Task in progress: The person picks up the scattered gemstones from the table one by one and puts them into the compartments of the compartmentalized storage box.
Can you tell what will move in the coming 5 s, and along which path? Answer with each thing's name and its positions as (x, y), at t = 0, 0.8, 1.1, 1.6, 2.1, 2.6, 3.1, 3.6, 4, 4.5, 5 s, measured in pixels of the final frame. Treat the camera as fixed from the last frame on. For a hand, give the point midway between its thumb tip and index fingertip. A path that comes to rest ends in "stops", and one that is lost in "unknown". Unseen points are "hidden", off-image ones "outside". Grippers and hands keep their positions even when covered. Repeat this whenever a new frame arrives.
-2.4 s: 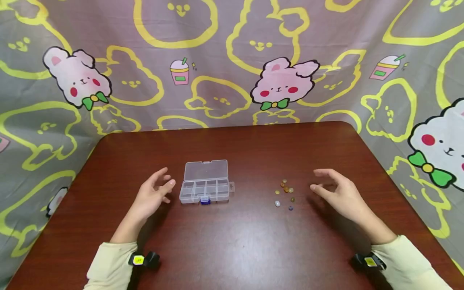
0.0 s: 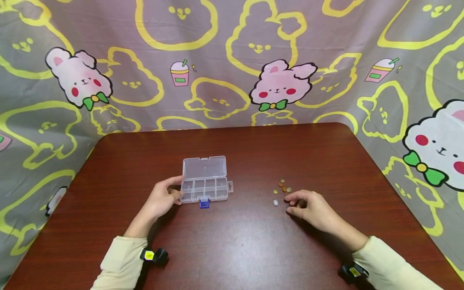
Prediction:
small blue gemstone: (288, 207) (287, 207) (287, 208) (287, 208) (286, 209) (273, 206) (259, 199) (241, 192) (231, 189) (222, 187) (215, 185)
right hand: (287, 207) (286, 207) (287, 209) (288, 210) (287, 211) (275, 209) (259, 202) (241, 194) (232, 190) (222, 188) (215, 187)

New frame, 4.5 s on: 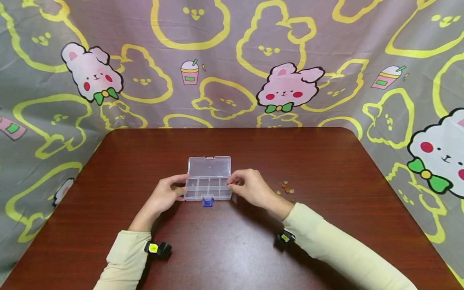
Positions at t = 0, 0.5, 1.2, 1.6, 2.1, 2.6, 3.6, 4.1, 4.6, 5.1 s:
small blue gemstone: (227, 185) (220, 183) (210, 181) (203, 180) (194, 178) (190, 177) (191, 186) hidden hidden hidden
right hand: (227, 186) (220, 185) (210, 183) (203, 182) (193, 179) (190, 177) (192, 175) (206, 176) (229, 180) (253, 190)

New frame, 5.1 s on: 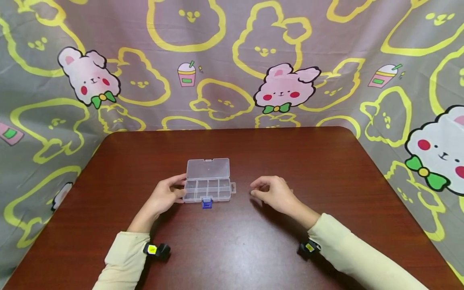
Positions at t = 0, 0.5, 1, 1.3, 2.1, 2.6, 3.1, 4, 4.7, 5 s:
white gemstone: (277, 203) (277, 203) (277, 203) (277, 203) (278, 203) (274, 200) (262, 195) (235, 186) (218, 182) (211, 182)
right hand: (251, 191) (271, 200) (278, 205) (278, 205) (278, 206) (273, 202) (262, 197) (234, 187) (217, 182) (210, 182)

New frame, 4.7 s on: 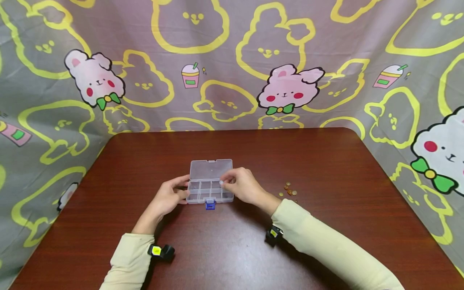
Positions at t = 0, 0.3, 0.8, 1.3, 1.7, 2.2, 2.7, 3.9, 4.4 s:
white gemstone: (221, 183) (214, 183) (206, 182) (203, 183) (204, 184) (203, 185) (210, 185) stops
right hand: (220, 183) (214, 183) (206, 183) (203, 184) (203, 185) (202, 185) (212, 186) (272, 206) (289, 207)

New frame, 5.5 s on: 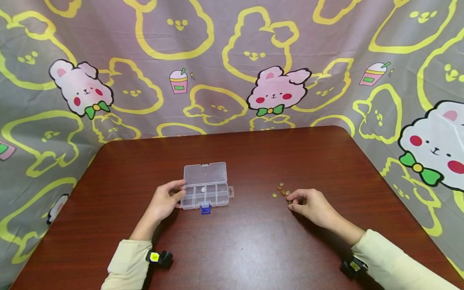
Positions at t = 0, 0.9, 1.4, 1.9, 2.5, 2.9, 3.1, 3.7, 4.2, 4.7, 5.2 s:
dark olive-green gemstone: (289, 201) (289, 202) (289, 201) (285, 201) (271, 199) (261, 197) (257, 196) (242, 192) (230, 189) (220, 187) (210, 186)
right hand: (289, 205) (290, 205) (290, 204) (287, 204) (272, 201) (262, 199) (258, 198) (243, 193) (231, 189) (220, 187) (211, 188)

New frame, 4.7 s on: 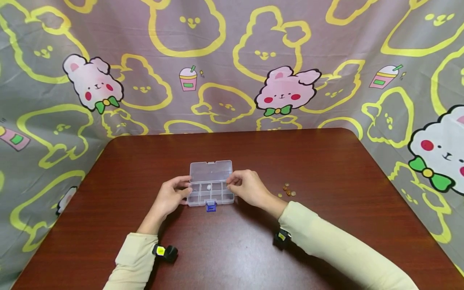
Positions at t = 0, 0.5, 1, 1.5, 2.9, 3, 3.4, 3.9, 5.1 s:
dark olive-green gemstone: (226, 185) (217, 184) stops
right hand: (227, 186) (217, 185) (214, 184) (217, 184) (275, 196) (279, 198) (290, 200) (297, 197) (294, 195)

